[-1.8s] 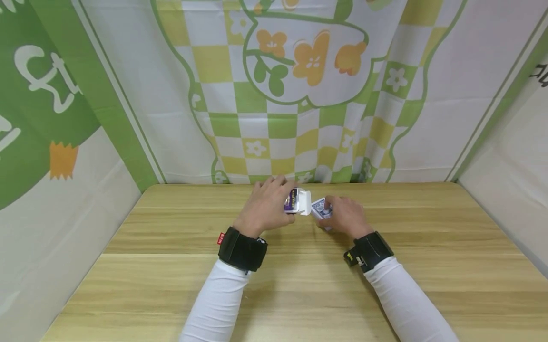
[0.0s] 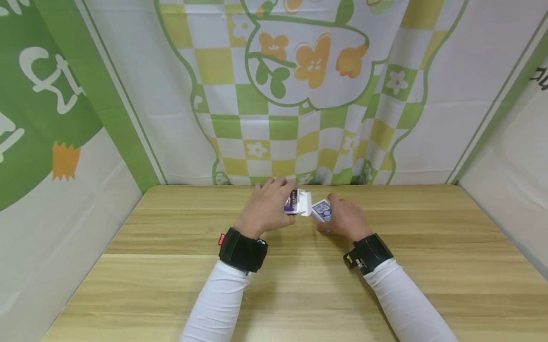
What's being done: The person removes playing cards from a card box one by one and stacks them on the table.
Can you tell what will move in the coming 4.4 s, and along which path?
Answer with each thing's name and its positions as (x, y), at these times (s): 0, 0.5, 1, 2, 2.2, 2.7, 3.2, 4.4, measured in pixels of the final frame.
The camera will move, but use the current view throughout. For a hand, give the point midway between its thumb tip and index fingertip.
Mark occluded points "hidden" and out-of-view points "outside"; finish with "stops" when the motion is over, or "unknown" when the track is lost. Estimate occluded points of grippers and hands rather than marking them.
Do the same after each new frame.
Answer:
right hand: (314, 212) (315, 210) (314, 204) (299, 195) (299, 196) (297, 199) (298, 199) (306, 195)

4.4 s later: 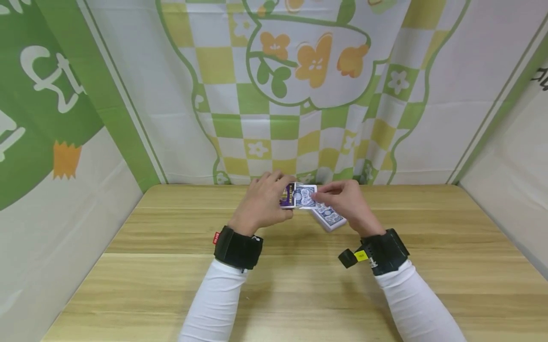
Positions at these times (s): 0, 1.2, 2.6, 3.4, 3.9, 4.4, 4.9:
blue-backed playing card: (305, 196) (307, 200) (310, 202) (319, 196) (329, 185) stops
right hand: (307, 195) (303, 203) (304, 210) (315, 201) (323, 189) stops

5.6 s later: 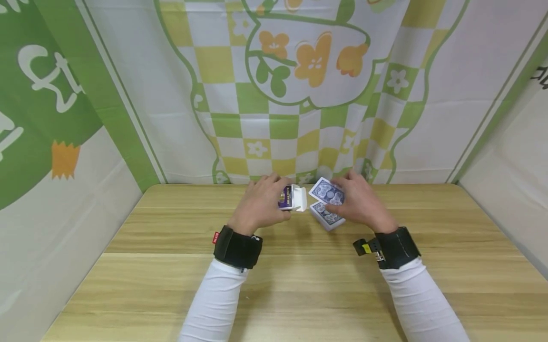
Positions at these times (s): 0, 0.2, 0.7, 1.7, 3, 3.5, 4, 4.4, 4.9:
blue-backed playing card: (328, 193) (328, 195) (327, 198) (325, 206) stops
right hand: (319, 195) (319, 197) (317, 200) (315, 209) (314, 211) stops

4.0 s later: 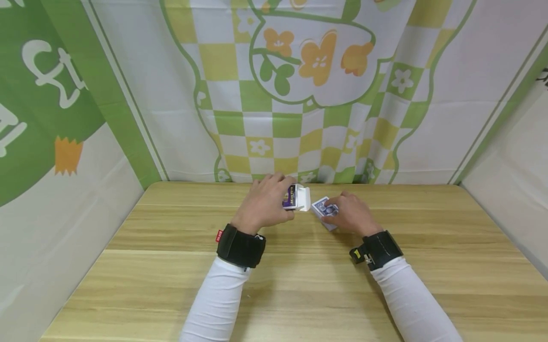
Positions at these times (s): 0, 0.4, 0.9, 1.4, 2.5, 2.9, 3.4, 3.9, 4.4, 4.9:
right hand: (315, 211) (315, 212) (315, 213) (315, 213) (315, 214) (315, 213) (316, 209) (316, 209) (320, 200) (319, 187)

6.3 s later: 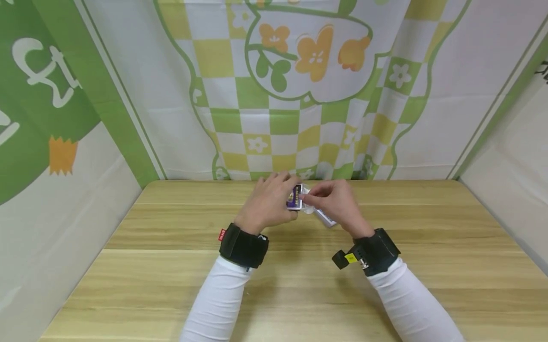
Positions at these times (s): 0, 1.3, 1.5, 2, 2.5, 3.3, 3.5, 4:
blue-backed playing card: hidden (304, 194) (303, 193) (306, 195) (311, 200) stops
right hand: (297, 197) (305, 192) (307, 192) (307, 191) (299, 207) (299, 207) (301, 208) (306, 207)

